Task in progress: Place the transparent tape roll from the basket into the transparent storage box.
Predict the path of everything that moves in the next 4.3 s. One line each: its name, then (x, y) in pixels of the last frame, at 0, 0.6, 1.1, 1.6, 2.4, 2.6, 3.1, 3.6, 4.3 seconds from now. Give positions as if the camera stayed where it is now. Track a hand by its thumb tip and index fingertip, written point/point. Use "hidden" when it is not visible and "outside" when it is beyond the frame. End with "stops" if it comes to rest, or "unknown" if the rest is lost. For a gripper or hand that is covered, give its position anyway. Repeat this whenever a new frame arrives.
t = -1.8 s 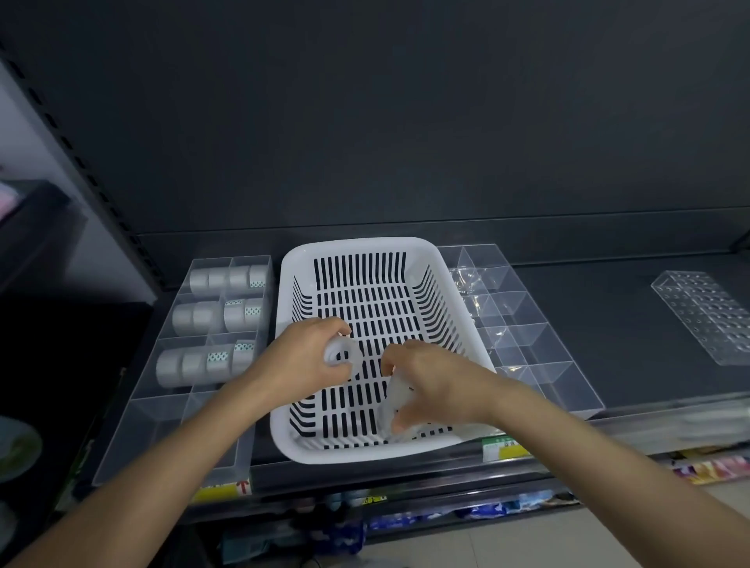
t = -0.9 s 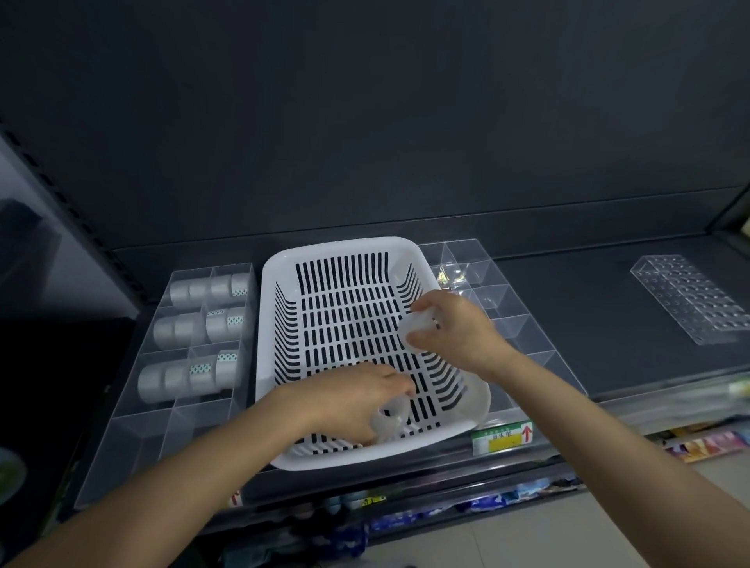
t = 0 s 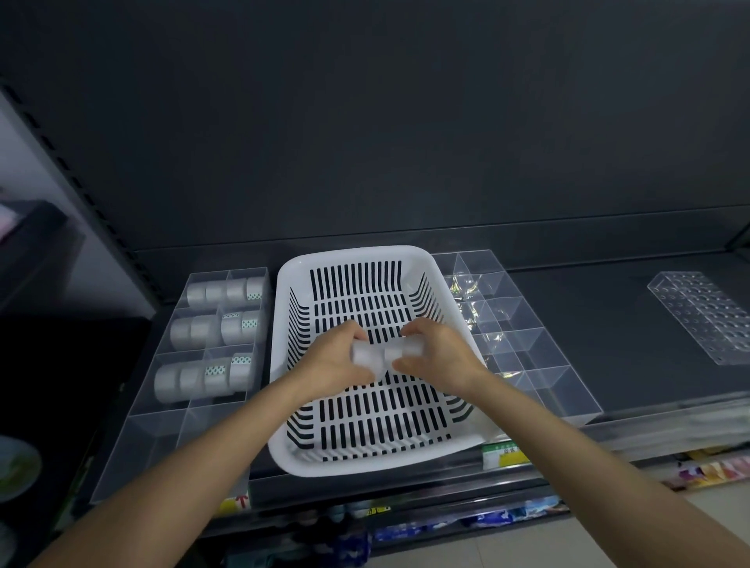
transparent tape rolls: (368, 357) (364, 367) (243, 338) (116, 438) (145, 453) stops
transparent tape rolls: (404, 350) (391, 370) (294, 339) (187, 416) (200, 446) (210, 444) (210, 444) (210, 444) hidden
white slotted basket: (371, 353) (371, 353) (371, 353) (371, 353) (371, 353) (371, 353) (362, 358) (377, 357) (391, 324)
left hand: (378, 376)/(370, 343) (368, 378)/(367, 357) (261, 359)/(262, 323) (146, 454)/(151, 395) (173, 462)/(176, 399) (182, 425)/(182, 382) (302, 356)/(287, 315) (322, 356)/(308, 319) (280, 303)/(295, 262)
right hand: (395, 360)/(401, 329) (386, 392)/(390, 370) (283, 363)/(281, 332) (182, 440)/(184, 398) (203, 464)/(197, 409) (199, 439)/(189, 382) (415, 327)/(424, 289) (463, 334)/(457, 311) (494, 294)/(485, 280)

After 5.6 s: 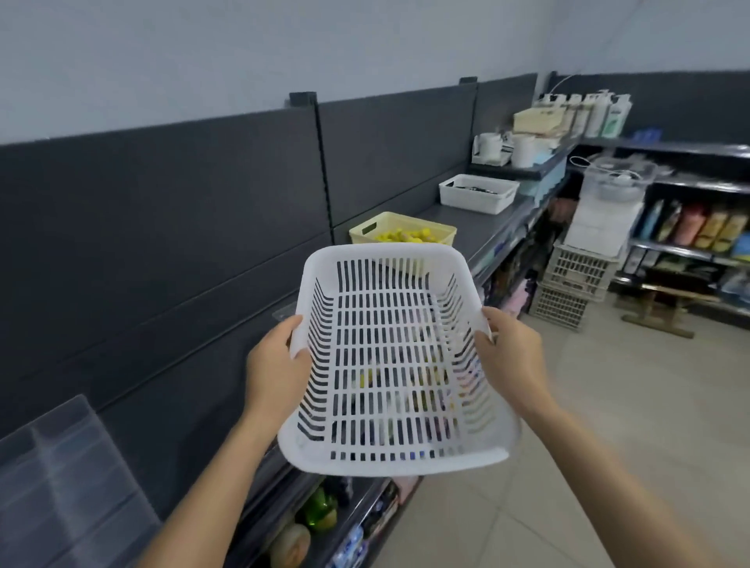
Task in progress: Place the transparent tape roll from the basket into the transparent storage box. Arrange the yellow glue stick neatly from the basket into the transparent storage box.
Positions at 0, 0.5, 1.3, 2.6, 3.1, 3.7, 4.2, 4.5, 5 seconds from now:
white slotted basket: (391, 361) (499, 281) (521, 214) (465, 207) (462, 211) stops
left hand: (299, 345)/(296, 310) (438, 256)/(435, 234) (478, 202)/(478, 190) (448, 205)/(441, 199) (445, 213)/(437, 207) (445, 214)/(431, 209) (425, 208)/(411, 202) (397, 228)/(376, 224) (391, 242)/(385, 240)
right hand: (484, 329)/(476, 319) (581, 271)/(571, 267) (569, 201)/(564, 204) (482, 189)/(478, 191) (478, 192)/(476, 193) (478, 193)/(478, 194) (446, 191)/(433, 187) (421, 211)/(415, 211) (428, 226)/(429, 230)

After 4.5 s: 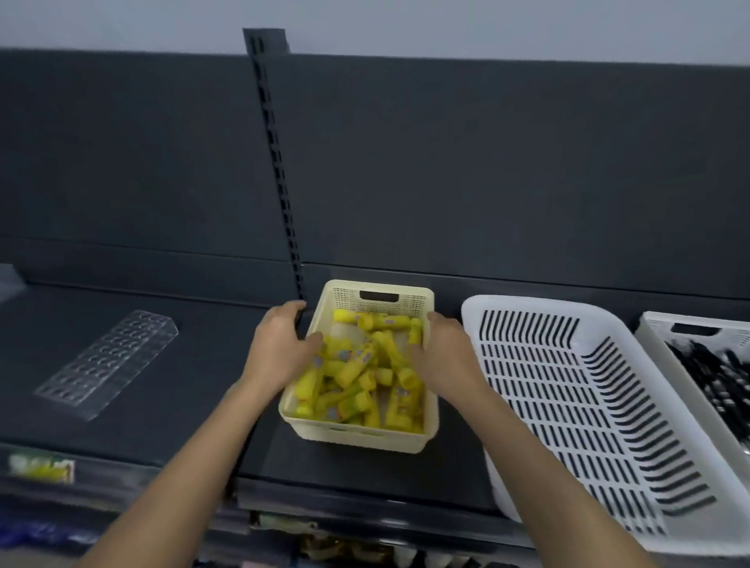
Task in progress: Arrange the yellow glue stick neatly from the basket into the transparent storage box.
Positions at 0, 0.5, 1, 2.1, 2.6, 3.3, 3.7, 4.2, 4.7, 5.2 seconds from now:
cream basket of glue sticks: (366, 365) (372, 366) (366, 365) outside outside outside outside outside stops
left hand: (319, 332)/(303, 300) (310, 344)/(319, 332) (303, 347)/(319, 355) outside outside outside outside outside outside outside
right hand: (416, 338)/(422, 328) (434, 371)/(427, 380) (419, 373)/(402, 368) outside outside outside outside outside outside outside

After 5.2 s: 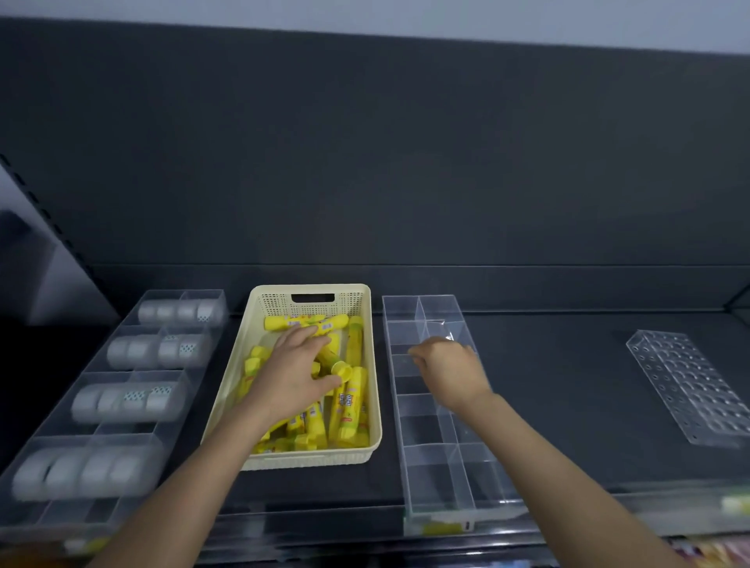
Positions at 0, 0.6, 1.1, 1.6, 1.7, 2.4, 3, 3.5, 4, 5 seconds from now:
yellow glue stick: hidden hidden (298, 352) (278, 341) (276, 330) (387, 279) (392, 294) stops
yellow glue stick: hidden hidden hidden hidden (331, 333) (433, 284) (408, 288) (405, 293) stops
left hand: (342, 372)/(329, 330) (342, 374)/(334, 336) (296, 362)/(294, 324) (275, 342)/(273, 330) (273, 332)/(276, 314) (383, 273)/(382, 255) (394, 291)/(395, 274) (384, 288)/(387, 272) (346, 341)/(339, 335) (271, 326)/(266, 315)
right hand: (441, 362)/(432, 373) (438, 352)/(421, 360) (341, 349)/(338, 353) (317, 369)/(319, 361) (320, 358)/(320, 339) (424, 289)/(426, 287) (410, 287)/(416, 284) (410, 285)/(409, 278) (372, 321)/(365, 318) (323, 357)/(308, 356)

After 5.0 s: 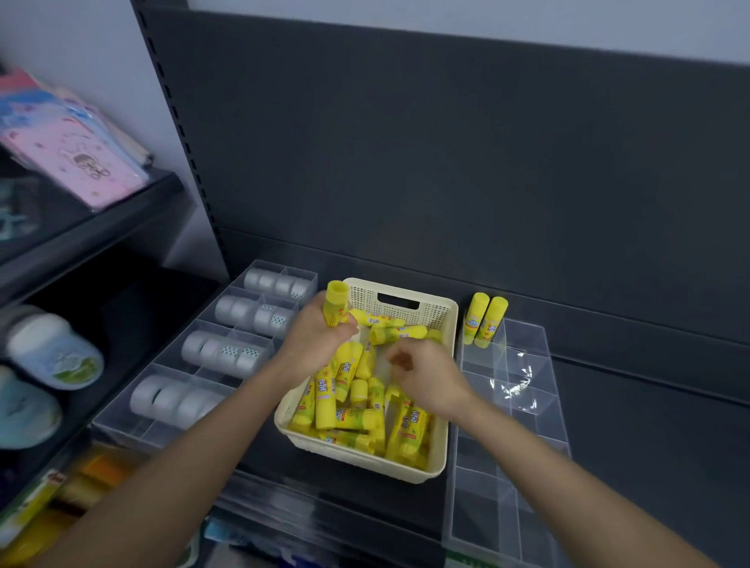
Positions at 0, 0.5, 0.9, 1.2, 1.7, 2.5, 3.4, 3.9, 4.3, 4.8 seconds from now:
yellow glue stick: hidden (334, 376) (398, 331) (451, 332) (544, 322) (515, 326) stops
yellow glue stick: (335, 307) (312, 300) (332, 301) (387, 291) (462, 297) (479, 307) (558, 321) (533, 330) stops
yellow glue stick: hidden (335, 321) (356, 316) (399, 316) (458, 322) (483, 323) (487, 334) (477, 343) stops
left hand: (358, 321)/(356, 310) (344, 297)/(350, 300) (364, 315)/(368, 306) (408, 312)/(408, 308) (463, 327)/(462, 316) (474, 322)/(478, 302) (489, 334)/(493, 307) (473, 330)/(486, 317) (470, 331)/(486, 309) (390, 387)/(390, 347)
right hand: (399, 365)/(384, 359) (318, 387)/(341, 400) (393, 332)/(394, 339) (458, 340)/(462, 327) (559, 316)/(567, 305) (540, 313)/(536, 294) (555, 323)/(563, 317) (541, 325)/(538, 325) (552, 332)/(550, 305) (462, 342)/(448, 326)

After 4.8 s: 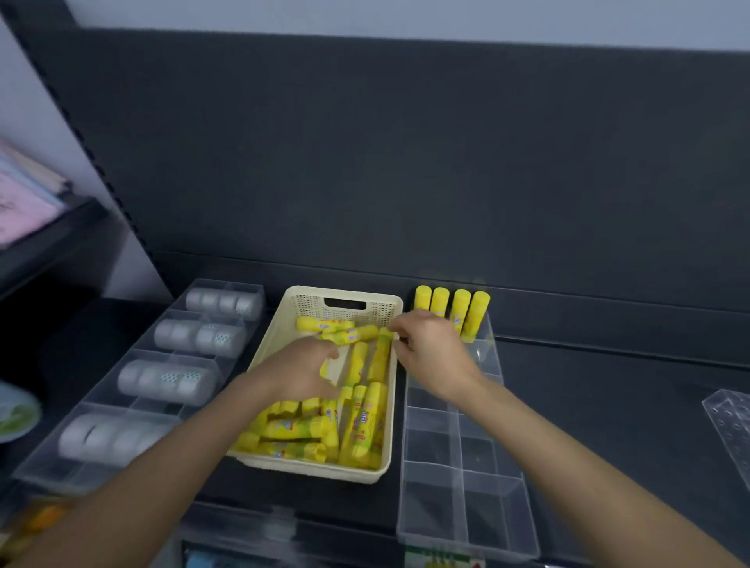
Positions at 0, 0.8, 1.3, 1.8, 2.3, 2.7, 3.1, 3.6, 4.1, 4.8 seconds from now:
yellow glue stick: hidden hidden (351, 407) (339, 379) (440, 328) (440, 340) stops
yellow glue stick: hidden (318, 394) (292, 374) (275, 367) (338, 343) (357, 341) (364, 334) (449, 317) (511, 329) (514, 329)
yellow glue stick: hidden hidden (271, 385) (260, 383) (319, 362) (322, 365) (328, 361) (376, 362) (402, 339) (475, 327)
left hand: (339, 391)/(339, 350) (313, 418)/(313, 381) (300, 362)/(290, 338) (300, 346)/(285, 329) (346, 315)/(338, 294) (348, 321)/(341, 315) (349, 314)/(343, 310) (407, 303)/(405, 320) (432, 301)/(437, 319) (471, 318)/(468, 317)
right hand: (402, 337)/(388, 323) (364, 385)/(345, 377) (374, 415)/(357, 404) (345, 386)/(335, 368) (443, 324)/(447, 309) (450, 337)/(438, 321) (448, 311)/(453, 297) (468, 322)/(469, 311) (518, 322)/(523, 310) (521, 326)/(523, 312)

